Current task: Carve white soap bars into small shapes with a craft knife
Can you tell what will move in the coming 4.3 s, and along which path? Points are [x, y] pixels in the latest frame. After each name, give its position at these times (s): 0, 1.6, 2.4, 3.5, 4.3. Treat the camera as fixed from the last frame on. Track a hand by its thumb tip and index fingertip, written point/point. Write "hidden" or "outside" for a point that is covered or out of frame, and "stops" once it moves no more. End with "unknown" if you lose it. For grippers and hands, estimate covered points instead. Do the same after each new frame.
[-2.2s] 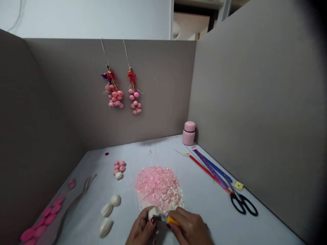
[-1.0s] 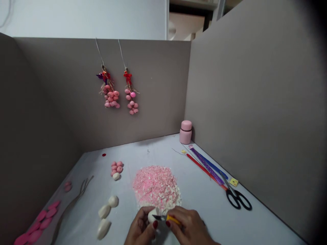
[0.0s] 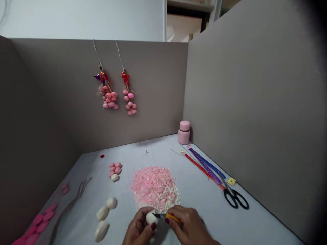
craft knife with yellow handle: [170, 217] [171, 210] [169, 217] [168, 219] [171, 215]
right hand: [168, 214]/[169, 225] [168, 210]/[170, 220] [166, 217]/[165, 225] [164, 220]/[167, 227] [167, 216]/[167, 223]

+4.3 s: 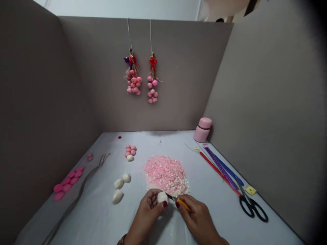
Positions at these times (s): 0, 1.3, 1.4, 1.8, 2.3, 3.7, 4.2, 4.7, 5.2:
craft knife with yellow handle: [181, 202] [178, 204] [179, 204] [180, 201] [180, 202] [183, 196] [182, 199] [183, 196] [179, 201]
left hand: [167, 202]/[164, 196] [165, 201]/[163, 196] [166, 201]/[164, 196] [165, 201]/[163, 196] [161, 195]/[159, 195] [165, 200]/[166, 193] [166, 201]/[168, 194] [167, 204]/[166, 198] [159, 192]/[160, 189]
right hand: [177, 202]/[175, 207] [176, 205]/[174, 210] [176, 205]/[174, 211] [178, 198]/[177, 206] [177, 202]/[176, 209] [180, 197]/[177, 201] [179, 198]/[177, 203] [180, 196]/[179, 204] [176, 200]/[176, 209]

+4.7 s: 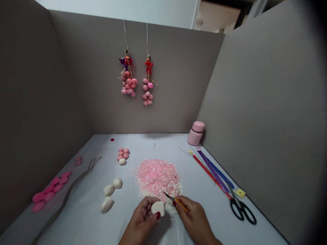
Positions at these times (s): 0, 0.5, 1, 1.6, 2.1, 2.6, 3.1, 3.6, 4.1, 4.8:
white soap piece: [158, 208] [150, 202] [150, 203] [152, 203] [152, 204] [152, 204] [154, 207] [158, 210] [155, 205] [163, 220]
craft knife with yellow handle: [177, 201] [173, 207] [173, 208] [168, 215] [169, 213] [170, 212] [171, 212] [176, 202] [170, 214] [178, 199]
left hand: [160, 211]/[160, 204] [152, 199]/[154, 195] [149, 195]/[154, 194] [153, 200]/[157, 204] [154, 201]/[157, 204] [153, 200]/[157, 202] [155, 202]/[159, 205] [159, 206]/[161, 213] [154, 203]/[155, 209] [162, 213]/[165, 218]
right hand: [174, 202]/[172, 210] [170, 207]/[170, 216] [170, 208]/[170, 216] [166, 217]/[164, 221] [168, 213]/[166, 216] [169, 213]/[167, 217] [168, 213]/[168, 220] [174, 201]/[171, 206] [168, 214]/[166, 218] [175, 200]/[172, 204]

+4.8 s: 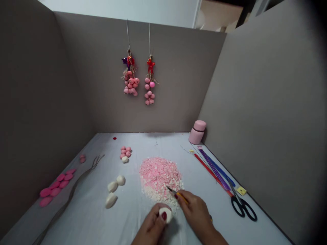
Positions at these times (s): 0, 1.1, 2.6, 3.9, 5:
white soap piece: [166, 214] [156, 202] [154, 203] [156, 203] [157, 205]
craft knife with yellow handle: [179, 195] [173, 208] [170, 213] [172, 210] [173, 207]
left hand: [164, 208]/[167, 213] [155, 198]/[157, 207] [153, 197]/[158, 200] [157, 201]/[161, 203] [157, 201]/[162, 205]
right hand: [176, 196]/[173, 200] [171, 209]/[170, 214] [167, 215]/[165, 218] [169, 210]/[167, 213] [169, 207]/[169, 214]

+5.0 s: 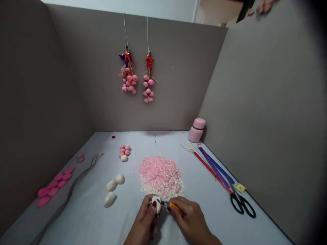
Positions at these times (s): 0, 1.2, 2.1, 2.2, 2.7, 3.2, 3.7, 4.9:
craft knife with yellow handle: [173, 206] [171, 207] [178, 196] [184, 193] [174, 205] [171, 208] [179, 197] [173, 207]
left hand: [157, 200]/[161, 203] [157, 200]/[160, 205] [159, 203]/[163, 207] [160, 204]/[164, 209] [161, 204]/[162, 203] [158, 206]/[157, 202] [160, 208]/[159, 204] [160, 205]/[161, 198]
right hand: [169, 205]/[168, 212] [168, 208]/[166, 212] [176, 197]/[173, 202] [178, 193]/[176, 196] [171, 205]/[169, 209] [168, 208]/[167, 214] [174, 196]/[172, 203] [170, 207]/[169, 212]

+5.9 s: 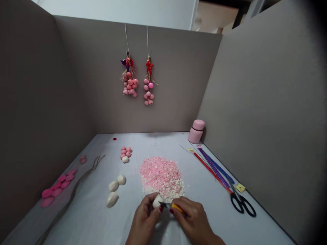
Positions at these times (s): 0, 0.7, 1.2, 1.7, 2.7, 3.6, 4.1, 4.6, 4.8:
craft knife with yellow handle: [175, 206] [180, 196] [175, 206] [177, 202] [174, 206] [173, 207] [177, 203] [180, 196] [175, 205]
right hand: [172, 206]/[171, 212] [179, 195]/[175, 198] [171, 207]/[170, 213] [174, 202]/[172, 206] [170, 205]/[169, 211] [169, 208]/[169, 213] [174, 199]/[172, 204] [176, 196]/[174, 203] [173, 203]/[171, 209]

